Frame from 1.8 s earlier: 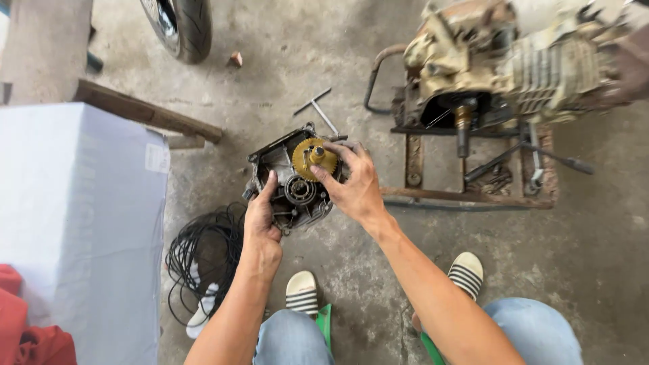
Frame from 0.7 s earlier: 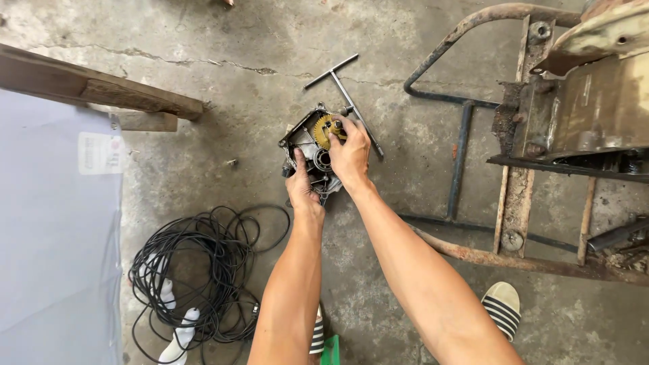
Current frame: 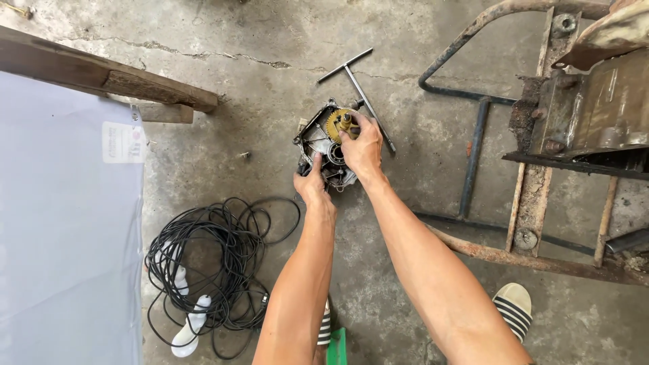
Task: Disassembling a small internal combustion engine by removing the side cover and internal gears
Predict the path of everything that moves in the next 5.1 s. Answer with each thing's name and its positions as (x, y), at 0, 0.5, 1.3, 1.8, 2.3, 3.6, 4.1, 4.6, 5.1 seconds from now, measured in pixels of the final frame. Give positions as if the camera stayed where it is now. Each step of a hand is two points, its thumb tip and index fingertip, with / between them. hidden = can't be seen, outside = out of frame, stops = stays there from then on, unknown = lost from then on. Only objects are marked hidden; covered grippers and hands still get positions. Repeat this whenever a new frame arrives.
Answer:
engine side cover with yellow cam gear: (331, 146) (309, 135) stops
Y-shaped socket wrench: (629, 240) (629, 240) (629, 240) (629, 240) (629, 240) outside outside outside (343, 224)
left hand: (321, 147)/(304, 165) (259, 143)/(240, 162) (504, 186)/(476, 170) (566, 209)/(546, 199) (564, 211)/(532, 196) (614, 238)/(586, 213) outside outside/(631, 359) (305, 233)/(296, 213)
right hand: (341, 134)/(349, 114) (336, 129)/(380, 96) (592, 193)/(581, 183) (639, 199)/(590, 185) outside outside outside outside (338, 225)/(356, 206)

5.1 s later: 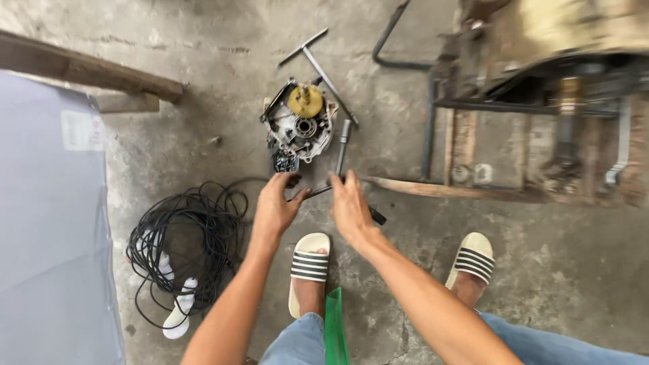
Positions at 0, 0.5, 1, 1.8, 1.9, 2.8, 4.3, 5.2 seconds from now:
Y-shaped socket wrench: (338, 182) (345, 159) (371, 181) stops
silver spanner: (622, 147) (622, 147) (622, 147) (622, 147) (601, 138) (602, 144) (534, 177) (534, 177)
small engine with rusty muffler: (568, 51) (568, 51) (568, 51) (568, 51) (568, 51) (568, 51) (568, 51) (535, 46)
left hand: (308, 192)/(300, 177) (324, 171)/(315, 162) (350, 144)/(339, 134) (496, 132)/(468, 117) (505, 136)/(465, 120) (446, 127)/(453, 124) (478, 132)/(474, 137) (492, 122)/(481, 123)
right hand: (332, 177)/(349, 171) (348, 172)/(346, 158) (365, 164)/(364, 151) (576, 148)/(586, 147) (550, 156)/(557, 156) (573, 169)/(580, 164) (550, 117)/(626, 99) (606, 87)/(619, 87)

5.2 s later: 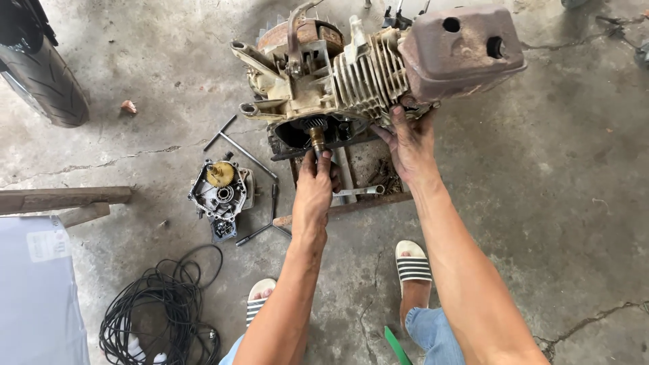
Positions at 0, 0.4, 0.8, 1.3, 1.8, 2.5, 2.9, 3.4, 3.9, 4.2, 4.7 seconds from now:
small engine with rusty muffler: (335, 85) (337, 81) (340, 84) (342, 95) (344, 95) (342, 99) (339, 99) (339, 99) (340, 94) stops
left hand: (324, 153)/(329, 153) (322, 151)/(331, 155) (329, 158)/(339, 158) (329, 166)/(340, 169) (327, 157)/(341, 159) (293, 155)/(266, 151) (300, 155)/(280, 142) (296, 156)/(275, 133) (299, 152)/(271, 129) (297, 150)/(270, 128) (293, 148)/(270, 126)
right hand: (390, 103)/(425, 91) (394, 103)/(426, 91) (403, 105)/(429, 97) (408, 109)/(427, 113) (409, 99)/(429, 103) (414, 89)/(438, 97) (412, 88)/(439, 98) (409, 83)/(437, 96) (413, 80)/(424, 83) (411, 77)/(419, 80) (406, 75)/(445, 85)

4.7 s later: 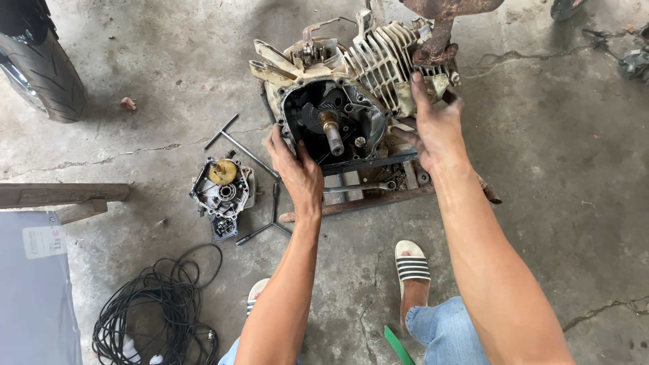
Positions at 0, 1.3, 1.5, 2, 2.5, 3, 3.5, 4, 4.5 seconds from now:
small engine with rusty muffler: (345, 87) (345, 87) (343, 83) (340, 81) (342, 79) (343, 79) (342, 74) (345, 79) (346, 81)
left hand: (300, 141)/(279, 119) (301, 134)/(278, 111) (300, 128)/(278, 106) (299, 128)/(277, 104) (299, 128)/(277, 103) (299, 127)/(279, 104) (298, 124)/(276, 98) (309, 133)/(278, 110) (315, 148)/(295, 151)
right hand: (409, 72)/(443, 86) (412, 156)/(443, 141) (417, 153)/(446, 134) (412, 152)/(443, 134) (409, 149)/(443, 127) (412, 150)/(445, 130) (415, 141)/(450, 138) (423, 146)/(448, 142) (422, 143)/(453, 143)

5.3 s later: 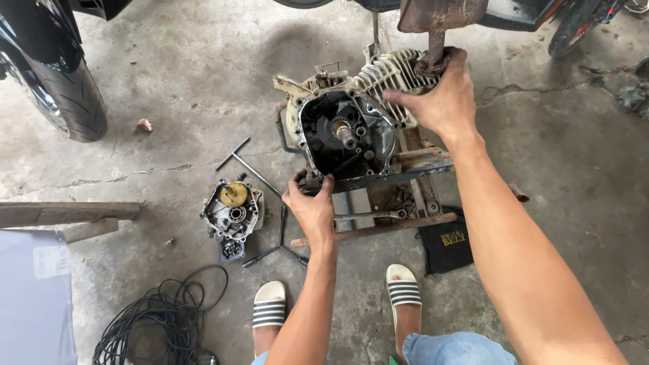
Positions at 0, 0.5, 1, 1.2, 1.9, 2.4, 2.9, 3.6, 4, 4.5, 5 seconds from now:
small engine with rusty muffler: (358, 114) (358, 117) (360, 120) (363, 127) (368, 128) (369, 129) (369, 136) (371, 135) (372, 135) (361, 131) (361, 131)
left hand: (330, 178)/(306, 172) (285, 190)/(299, 195) (293, 191)/(300, 195) (296, 200)/(300, 207) (299, 200)/(303, 208) (299, 202)/(303, 209) (301, 206)/(305, 211) (306, 206)/(309, 212) (306, 204)/(308, 210) (285, 170)/(272, 169) (327, 158)/(317, 148)
right hand: (383, 94)/(457, 53) (393, 81)/(466, 60) (394, 90)/(468, 71) (407, 103)/(450, 83) (411, 107)/(456, 89) (402, 101)/(461, 79) (393, 140)/(438, 127) (349, 168)/(364, 165) (345, 184)/(365, 164) (366, 173)/(382, 146) (399, 145)/(409, 132)

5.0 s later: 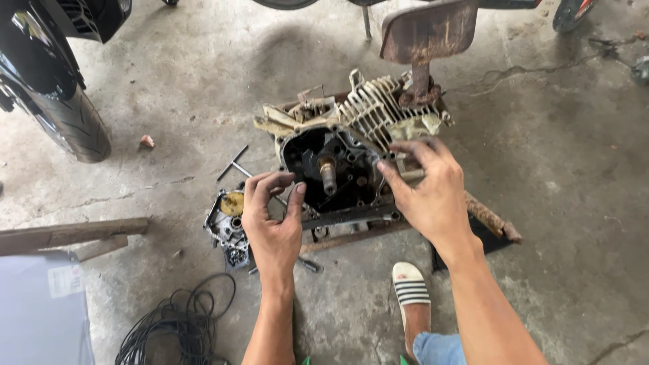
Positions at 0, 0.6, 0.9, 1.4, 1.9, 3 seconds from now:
left hand: (306, 183)/(294, 174) (308, 170)/(299, 163) (307, 167)/(295, 159) (308, 170)/(299, 160) (295, 182)/(288, 168) (303, 195)/(290, 171)
right hand: (378, 164)/(389, 150) (390, 198)/(406, 170) (396, 215)/(412, 188) (363, 241)/(359, 199) (374, 279)/(377, 188) (388, 171)/(389, 149)

